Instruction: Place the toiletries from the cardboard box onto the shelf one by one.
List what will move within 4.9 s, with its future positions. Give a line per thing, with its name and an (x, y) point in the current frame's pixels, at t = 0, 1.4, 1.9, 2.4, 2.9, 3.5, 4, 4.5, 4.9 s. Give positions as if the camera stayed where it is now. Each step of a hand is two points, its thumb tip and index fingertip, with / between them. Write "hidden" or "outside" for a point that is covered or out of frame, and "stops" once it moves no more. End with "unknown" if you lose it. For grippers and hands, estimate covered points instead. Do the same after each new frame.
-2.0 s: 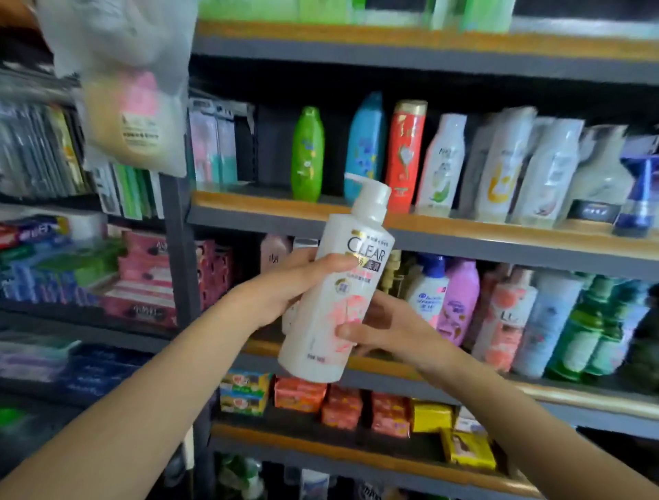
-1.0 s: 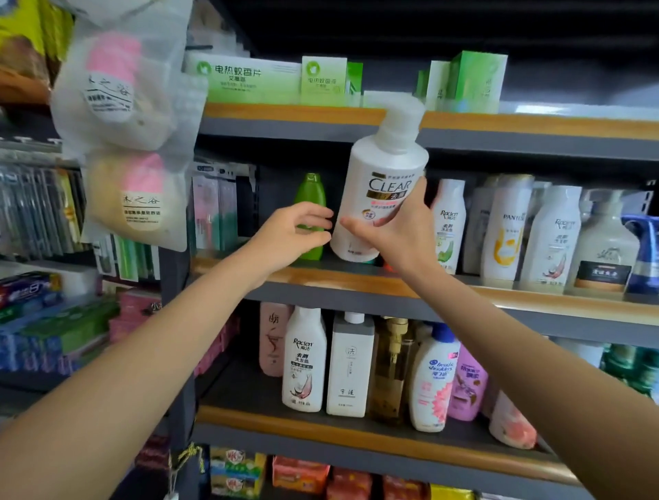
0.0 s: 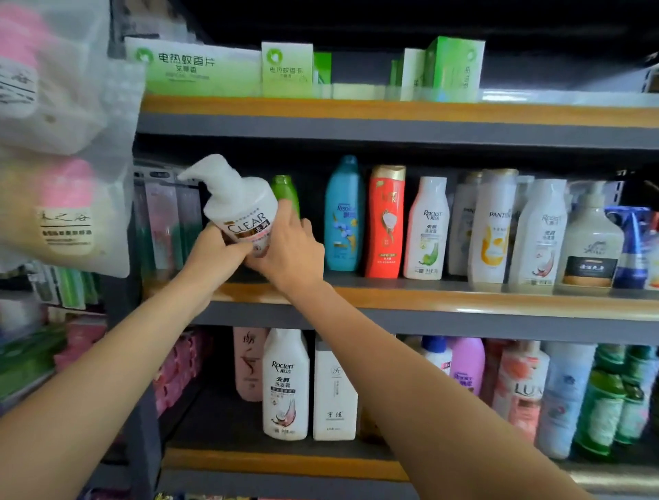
white Clear pump bottle: (239, 211) (230, 209) (248, 212) (255, 210) (212, 384) (203, 371) (210, 359) (215, 349) (214, 347)
left hand: (256, 244)/(251, 221) (240, 220)/(213, 189) (262, 214)/(247, 176) (269, 243)/(235, 170) (220, 399)/(214, 342) (215, 373)/(199, 369) (223, 379)/(200, 368) (221, 366)/(209, 357) (211, 466)/(217, 434)
right hand: (242, 254)/(274, 211) (216, 219)/(249, 214) (226, 229)/(233, 216) (232, 260)/(253, 210) (198, 417)/(220, 357) (193, 382)/(217, 360) (213, 405)/(228, 387) (217, 408)/(228, 393) (241, 451)/(219, 454)

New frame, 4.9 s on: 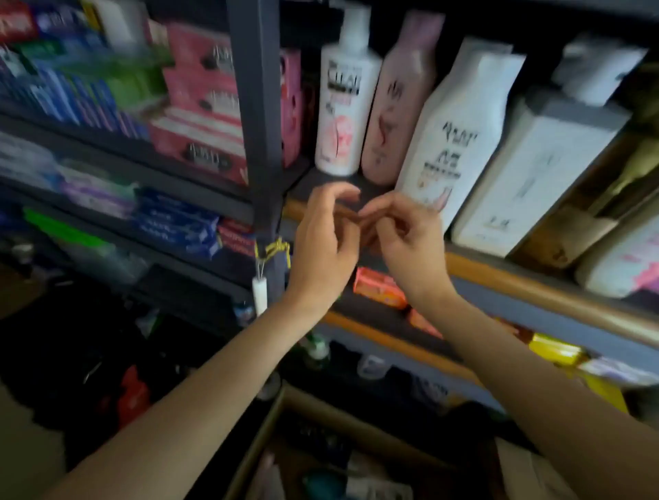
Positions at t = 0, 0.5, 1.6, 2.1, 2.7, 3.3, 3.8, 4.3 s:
light blue shampoo bottle: (327, 487) (327, 487) (316, 485) (311, 482) (531, 389) hidden hidden hidden
white Rocien bottle with green label: (379, 491) (379, 491) (379, 491) outside (590, 419) hidden hidden outside
left hand: (346, 223)/(356, 192) (296, 485)/(299, 468) outside/(309, 495) outside/(306, 487) (530, 448)/(449, 355) unknown
right hand: (383, 219)/(360, 213) outside/(340, 499) (336, 491)/(337, 466) outside (595, 481)/(542, 407) unknown

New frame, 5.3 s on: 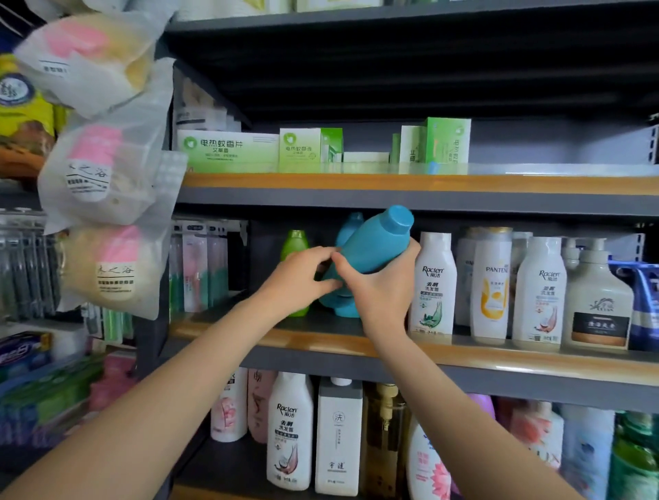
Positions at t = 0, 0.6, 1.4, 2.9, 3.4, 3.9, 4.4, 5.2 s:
light blue shampoo bottle: (366, 256) (340, 272) (313, 266) (343, 266) stops
left hand: (346, 279)/(345, 247) (321, 273)/(330, 260) (324, 290)/(323, 283) (339, 283)/(330, 264) (301, 394)/(311, 368) outside outside outside
right hand: (332, 253)/(386, 235) (328, 260)/(359, 244) (317, 270)/(342, 262) (344, 286)/(361, 270) (323, 407)/(313, 407) outside outside outside

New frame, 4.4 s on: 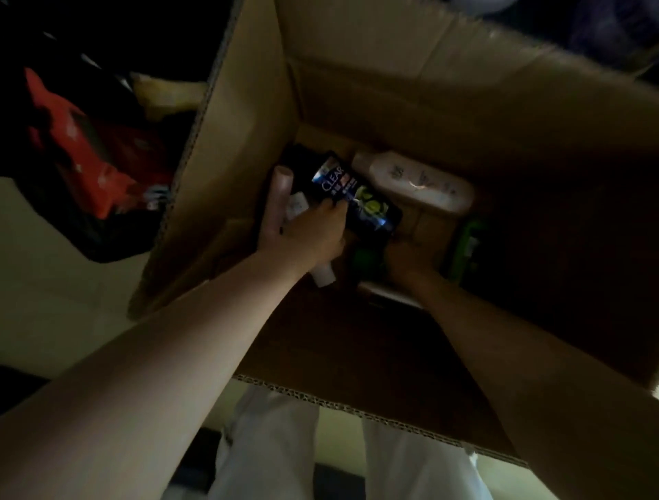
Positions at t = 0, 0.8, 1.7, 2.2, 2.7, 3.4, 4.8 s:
dark green shampoo bottle: (371, 264) (398, 204) (547, 16) hidden hidden hidden hidden
lime green shampoo bottle: (465, 253) (459, 274) outside hidden hidden hidden hidden
left hand: (340, 233)/(342, 200) (408, 227)/(389, 187) (575, 111)/(503, 50) unknown
right hand: (381, 263)/(384, 250) (436, 245)/(480, 227) (574, 199)/(594, 204) unknown

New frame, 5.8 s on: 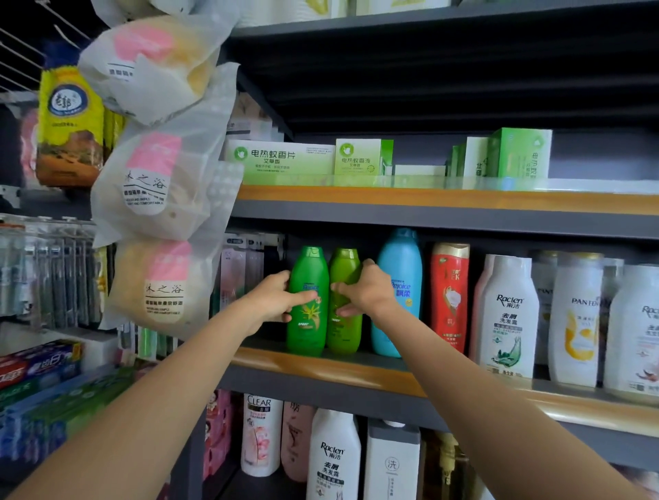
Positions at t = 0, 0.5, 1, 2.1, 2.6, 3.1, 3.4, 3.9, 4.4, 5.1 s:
dark green shampoo bottle: (308, 301) (318, 301) (328, 301) hidden hidden hidden hidden hidden (339, 292) (339, 292)
lime green shampoo bottle: (345, 301) (345, 295) (362, 281) stops
dark blue Clear pump bottle: outside outside outside outside outside outside outside outside outside (441, 436)
left hand: (317, 292)/(312, 282) (312, 328)/(310, 306) (326, 327)/(320, 297) outside outside outside outside outside outside (397, 365)/(451, 375)
right hand: (329, 286)/(351, 275) (350, 307)/(356, 296) (344, 315)/(353, 318) outside outside outside outside outside outside outside

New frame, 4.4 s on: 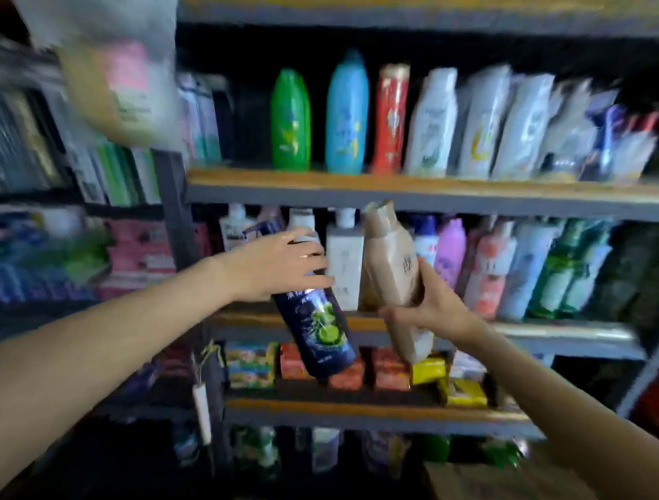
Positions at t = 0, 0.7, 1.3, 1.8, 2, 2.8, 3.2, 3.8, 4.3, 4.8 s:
dark blue Clear pump bottle: (307, 307) (371, 195) (328, 182) (343, 189) (371, 186) (366, 246) (345, 221) (251, 172) (260, 176) (257, 179)
beige shampoo bottle: (397, 280) (545, 130) (434, 107) (432, 137) (475, 127) (451, 243) (418, 194) (341, 100) (364, 110) (353, 108)
left hand: (280, 279)/(323, 274) (344, 149)/(383, 155) (303, 140)/(339, 146) (326, 145)/(361, 153) (355, 141)/(387, 146) (336, 217)/(376, 221) (330, 182)/(357, 189) (212, 144)/(273, 130) (212, 146)/(277, 136) (211, 147)/(274, 138)
right hand: (379, 319)/(396, 273) (504, 145)/(546, 122) (397, 122)/(444, 101) (402, 146)/(450, 121) (444, 137)/(494, 111) (422, 256)/(457, 231) (388, 216)/(425, 183) (310, 113)/(355, 77) (333, 126)/(380, 94) (321, 123)/(369, 90)

